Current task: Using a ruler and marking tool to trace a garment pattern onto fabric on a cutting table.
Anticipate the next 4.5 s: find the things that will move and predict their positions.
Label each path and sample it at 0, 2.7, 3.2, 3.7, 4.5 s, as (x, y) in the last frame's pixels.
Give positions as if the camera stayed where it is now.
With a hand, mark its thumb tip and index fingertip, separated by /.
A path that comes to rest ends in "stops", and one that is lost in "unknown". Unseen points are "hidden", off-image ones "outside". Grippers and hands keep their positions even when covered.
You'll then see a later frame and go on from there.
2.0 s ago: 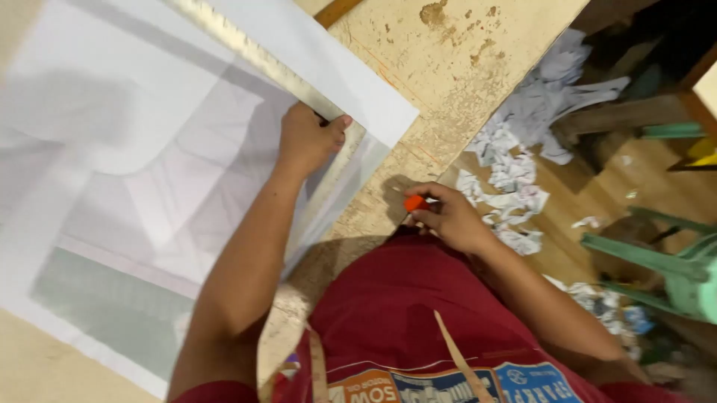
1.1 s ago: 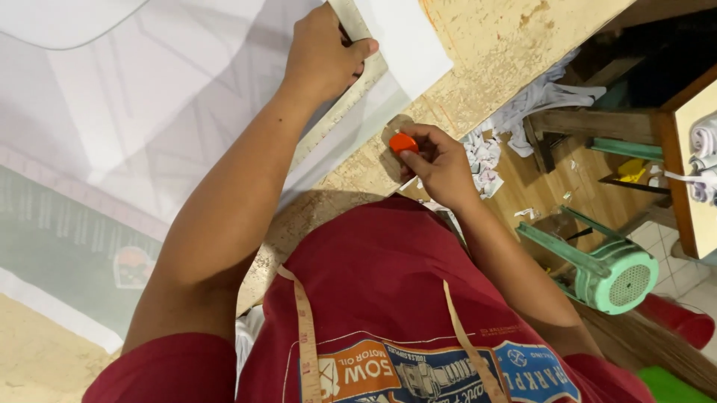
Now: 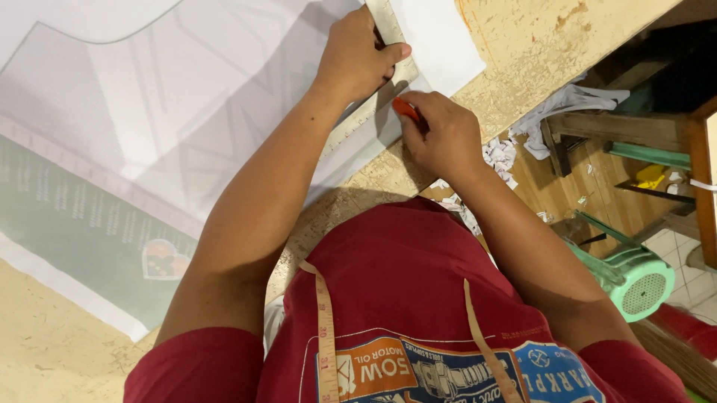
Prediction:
metal L-square ruler: (398, 74) hidden hidden outside (332, 23)
orange tailor's chalk: (406, 110) outside outside outside (454, 210)
right hand: (406, 114)/(402, 97) outside outside outside (454, 217)/(453, 214)

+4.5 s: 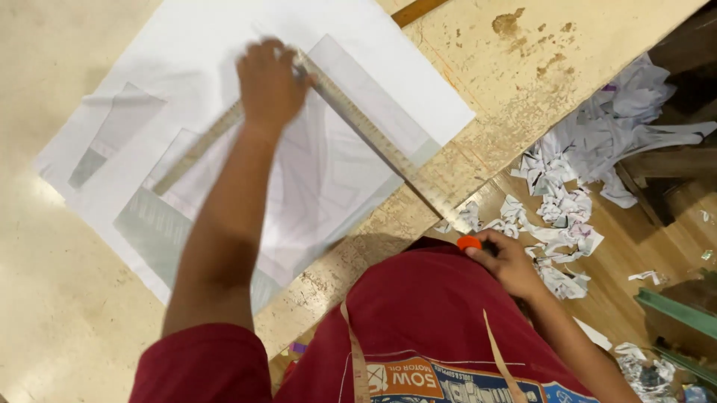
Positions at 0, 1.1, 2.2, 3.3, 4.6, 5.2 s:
metal L-square ruler: (342, 106) (336, 97) (341, 103) (360, 76) stops
orange tailor's chalk: (468, 243) (442, 102) (480, 248) (497, 194) (509, 217) outside
brown wooden ruler: (417, 10) (417, 10) (417, 10) (417, 10) (417, 10) outside
left hand: (314, 77)/(291, 53) (352, 114)/(306, 68) (347, 107)/(305, 68) (378, 96)/(321, 43) (376, 89)/(320, 42) (379, 90)/(326, 44)
right hand: (469, 249)/(469, 247) (439, 104)/(435, 98) (484, 253)/(485, 251) (504, 202)/(505, 198) (519, 221)/(521, 223) outside

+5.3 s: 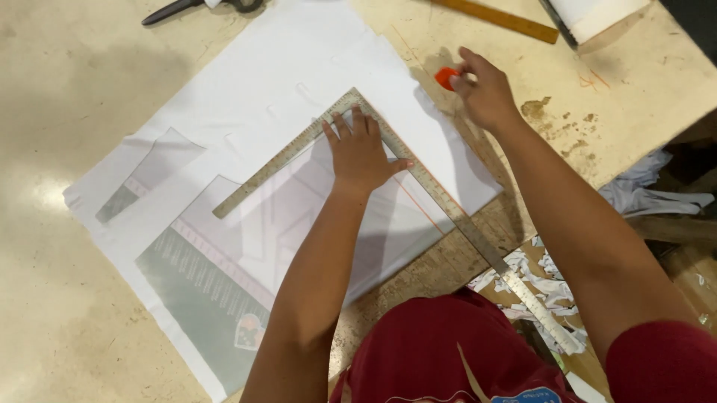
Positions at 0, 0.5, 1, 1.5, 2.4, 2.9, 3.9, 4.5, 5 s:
metal L-square ruler: (392, 139) (397, 146) (407, 141) (408, 141) (394, 126) (395, 128) (404, 206) (407, 208) (395, 206)
orange tailor's chalk: (446, 78) (510, 319) (497, 303) (500, 301) (410, 111) (374, 74) (525, 362) (528, 363) (588, 343)
left hand: (413, 161)/(367, 114) (414, 163)/(366, 114) (415, 148)/(385, 107) (424, 162)/(383, 107) (418, 160)/(380, 111) (418, 157)/(379, 108) (394, 203)/(353, 170) (403, 204)/(349, 172) (402, 210)/(351, 171)
right hand: (455, 77)/(462, 50) (521, 322)/(521, 323) (504, 306)/(503, 309) (507, 304)/(506, 308) (405, 113)/(419, 112) (376, 77)/(382, 77) (529, 367)/(530, 369) (533, 368)/(535, 371) (595, 346)/(594, 338)

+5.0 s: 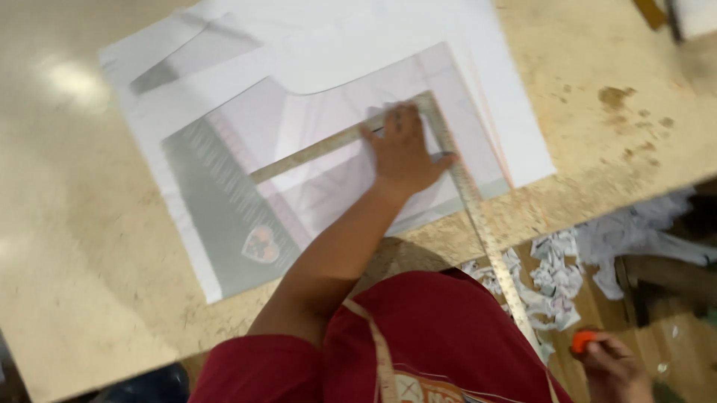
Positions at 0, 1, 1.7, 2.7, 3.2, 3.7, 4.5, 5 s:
metal L-square ruler: (450, 151) (435, 133) (456, 150) (358, 123) (294, 138) (263, 90) (251, 109) (255, 114)
orange tailor's chalk: (584, 341) (291, 144) (524, 353) (402, 194) (377, 269) (345, 259) (343, 286) (356, 303)
left hand: (458, 156)/(415, 103) (450, 161)/(410, 111) (449, 163)/(411, 110) (298, 280)/(253, 258) (292, 280)/(253, 257) (186, 123)/(153, 92) (272, 137)/(244, 84) (272, 138)/(240, 86)
right hand: (590, 345)/(591, 338) (292, 151)/(304, 156) (512, 365)/(521, 348) (399, 197)/(398, 204) (375, 274)/(376, 280) (339, 258)/(340, 271) (336, 290)/(338, 288) (348, 306)/(349, 308)

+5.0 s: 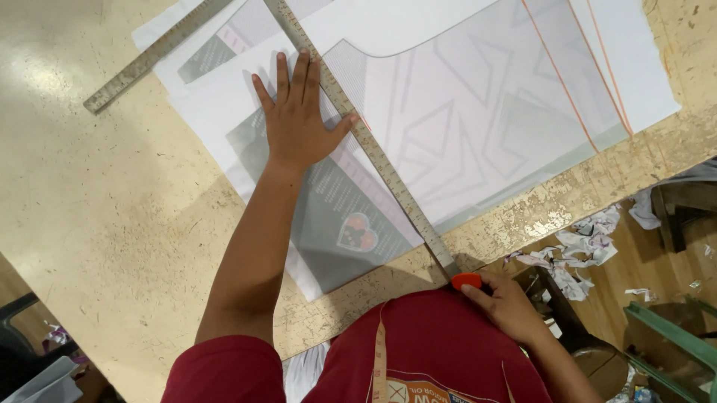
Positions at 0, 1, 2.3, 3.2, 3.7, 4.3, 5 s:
metal L-square ruler: (334, 90) (327, 91) (315, 55) (165, 284) (288, 291) outside (213, 313)
orange tailor's chalk: (466, 281) (411, 177) hidden hidden hidden (330, 312) hidden
left hand: (358, 116)/(313, 58) (359, 122)/(305, 56) (355, 119)/(288, 49) (267, 193)/(240, 158) (301, 318)/(291, 297) (85, 363)/(61, 358) (216, 340)/(208, 313)
right hand: (462, 285)/(457, 286) (412, 184)/(411, 169) (452, 283)/(465, 256) outside (453, 361)/(454, 361) (314, 324)/(317, 316) (347, 325)/(341, 322)

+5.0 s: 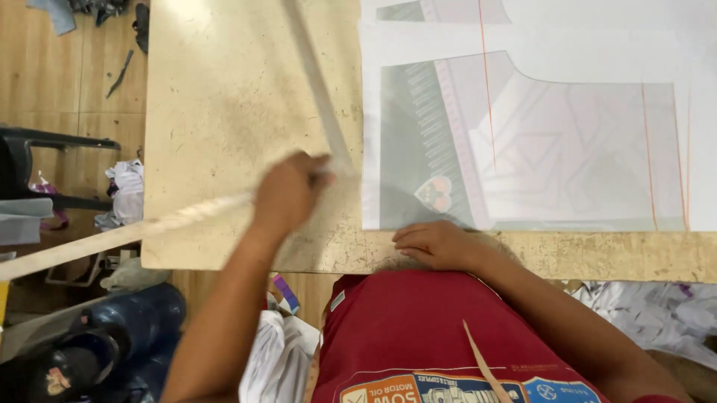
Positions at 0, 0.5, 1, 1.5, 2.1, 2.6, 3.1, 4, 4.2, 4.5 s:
metal L-square ruler: (336, 157) (370, 199) stops
left hand: (327, 177)/(327, 158) (360, 222)/(365, 200) (361, 228)/(367, 205) stops
right hand: (403, 250)/(395, 248) (389, 253)/(389, 248) (384, 253)/(389, 251) (383, 251)/(388, 249) (385, 247)/(389, 248) stops

